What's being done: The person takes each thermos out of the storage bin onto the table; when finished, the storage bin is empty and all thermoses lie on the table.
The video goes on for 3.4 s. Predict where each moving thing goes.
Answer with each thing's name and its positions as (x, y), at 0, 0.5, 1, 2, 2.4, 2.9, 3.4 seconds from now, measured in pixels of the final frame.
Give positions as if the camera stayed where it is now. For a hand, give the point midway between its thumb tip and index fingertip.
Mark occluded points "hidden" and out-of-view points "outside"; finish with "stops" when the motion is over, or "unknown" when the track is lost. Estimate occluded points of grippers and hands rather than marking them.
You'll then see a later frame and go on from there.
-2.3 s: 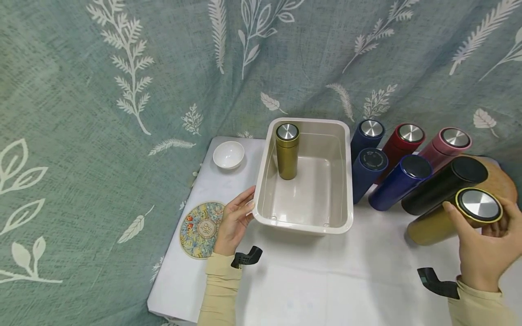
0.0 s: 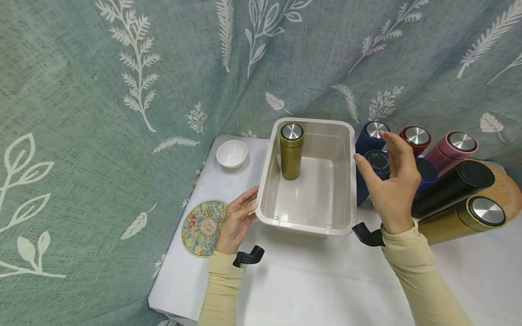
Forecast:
gold thermos: (291, 153) (291, 153) (291, 153) (292, 155) (296, 163) (352, 159) hidden
right hand: (361, 145) (312, 135) (291, 135) (281, 141) (284, 145) (348, 150) unknown

